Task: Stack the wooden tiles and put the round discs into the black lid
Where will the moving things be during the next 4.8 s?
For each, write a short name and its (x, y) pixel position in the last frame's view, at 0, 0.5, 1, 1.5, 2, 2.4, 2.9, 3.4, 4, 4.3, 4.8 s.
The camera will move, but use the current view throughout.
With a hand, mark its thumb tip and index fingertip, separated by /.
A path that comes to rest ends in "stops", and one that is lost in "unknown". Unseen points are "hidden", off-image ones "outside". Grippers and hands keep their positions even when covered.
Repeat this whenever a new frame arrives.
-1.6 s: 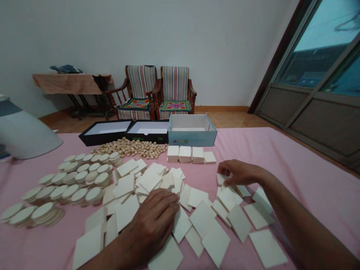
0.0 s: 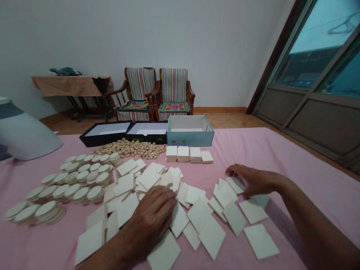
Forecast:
square wooden tile: (235, 184) (215, 156) (208, 154) (208, 154) (208, 154) (208, 154) hidden hidden hidden hidden hidden
square wooden tile: (262, 200) (262, 200) (262, 200) (262, 200) (255, 193) (215, 154) (210, 154) (210, 154) (210, 154) (210, 154) hidden
square wooden tile: (235, 218) (235, 218) (235, 218) (235, 218) (235, 218) (235, 218) (235, 218) (234, 206) (228, 189) (228, 172) (208, 153)
left hand: (172, 209)/(181, 203) (173, 209)/(182, 204) (172, 210)/(182, 205) (171, 206)/(181, 202) (172, 205)/(181, 201) (170, 207)/(180, 201) (178, 213)/(188, 208) (219, 233)/(226, 216) (199, 199)/(203, 195) (194, 203)/(198, 198) (192, 206)/(198, 199)
right hand: (247, 198)/(229, 178) (220, 163)/(214, 153) (221, 164)/(216, 162) (259, 193)/(245, 184) (252, 198)/(249, 185) (214, 160)/(211, 147) (232, 189)/(222, 174) (237, 221)/(217, 182) (233, 199)/(230, 185) (230, 181)/(224, 168) (213, 156)/(210, 145)

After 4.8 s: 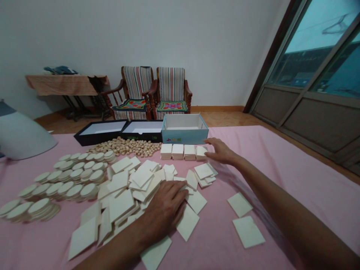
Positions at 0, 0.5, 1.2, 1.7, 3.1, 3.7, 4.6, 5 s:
left hand: (184, 202)/(190, 195) (184, 201)/(190, 195) (184, 202)/(190, 195) (184, 202)/(190, 196) (158, 172)/(163, 174) (157, 176)/(162, 177) (155, 174)/(158, 171) (148, 190)/(151, 187)
right hand: (207, 154)/(204, 143) (207, 158)/(206, 156) (212, 162)/(207, 161) (201, 181)/(198, 172) (176, 173)/(171, 166) (179, 176)/(177, 175) (201, 186)/(194, 170) (200, 183)/(197, 177)

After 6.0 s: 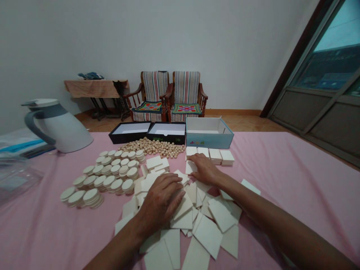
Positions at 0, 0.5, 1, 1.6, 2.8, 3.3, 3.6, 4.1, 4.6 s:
square wooden tile: (202, 183) (200, 183) (207, 179) (193, 168) (193, 169) hidden hidden hidden hidden
square wooden tile: hidden hidden hidden hidden (197, 180) (191, 168) (194, 169) stops
square wooden tile: hidden hidden hidden hidden (194, 197) (194, 197) (194, 197) (197, 198) (204, 189)
right hand: (192, 173)/(188, 161) (206, 186)/(201, 175) (212, 183)/(208, 169) (196, 174)/(192, 162) (203, 181)/(200, 178) (195, 169)/(195, 171) (200, 180)/(200, 182) (201, 204)/(195, 191) (210, 181)/(201, 178)

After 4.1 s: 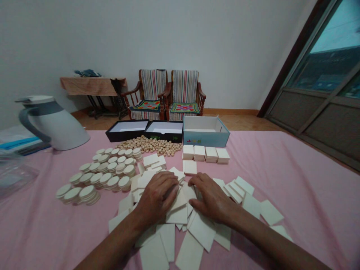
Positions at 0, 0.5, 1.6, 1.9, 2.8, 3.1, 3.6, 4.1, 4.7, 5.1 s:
square wooden tile: (191, 194) (198, 185) (193, 165) (190, 166) (189, 164) stops
square wooden tile: hidden hidden (190, 192) (190, 192) (190, 192) (190, 192) (190, 192) (190, 192) (189, 192) (203, 167)
right hand: (195, 200)/(190, 187) (205, 178)/(197, 175) (190, 174)/(192, 160) (201, 171)/(195, 169) (202, 173)/(198, 174) (200, 171)/(196, 170) (196, 177)/(188, 177) (200, 181)/(195, 178) (195, 203)/(189, 194) (204, 173)/(205, 171)

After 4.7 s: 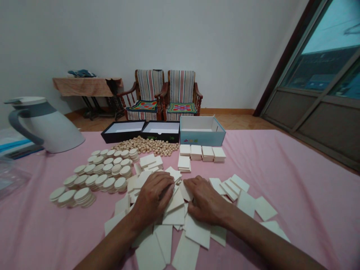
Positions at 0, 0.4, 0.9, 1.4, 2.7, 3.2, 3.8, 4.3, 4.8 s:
square wooden tile: (186, 191) (200, 166) (198, 166) (198, 166) hidden (196, 167) (200, 168) (185, 158) (186, 160)
square wooden tile: hidden (190, 189) (190, 189) (189, 190) (185, 160) (185, 161) (185, 161) hidden hidden
left hand: (172, 187)/(177, 185) (172, 187)/(176, 185) (172, 187)/(177, 185) (173, 186)/(178, 185) (172, 187)/(176, 185) (172, 187)/(177, 186) (172, 187)/(177, 185) (172, 187)/(177, 185) (171, 166)/(176, 154)
right hand: (192, 202)/(186, 193) (201, 172)/(202, 170) (206, 175)/(201, 178) (186, 198)/(192, 185) (189, 165)/(187, 156) (202, 170)/(195, 170) (198, 175)/(197, 162) (187, 162)/(186, 152) (199, 168)/(192, 164)

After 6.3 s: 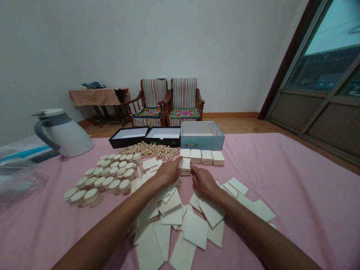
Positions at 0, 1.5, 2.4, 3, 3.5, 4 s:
square wooden tile: (212, 212) (212, 212) (204, 194) (197, 170) stops
left hand: (178, 170)/(183, 159) (170, 187)/(175, 183) stops
right hand: (195, 175)/(190, 167) (198, 175)/(196, 165) (211, 205)/(198, 188) (205, 171)/(199, 164) (207, 171)/(202, 167) (205, 174)/(202, 169)

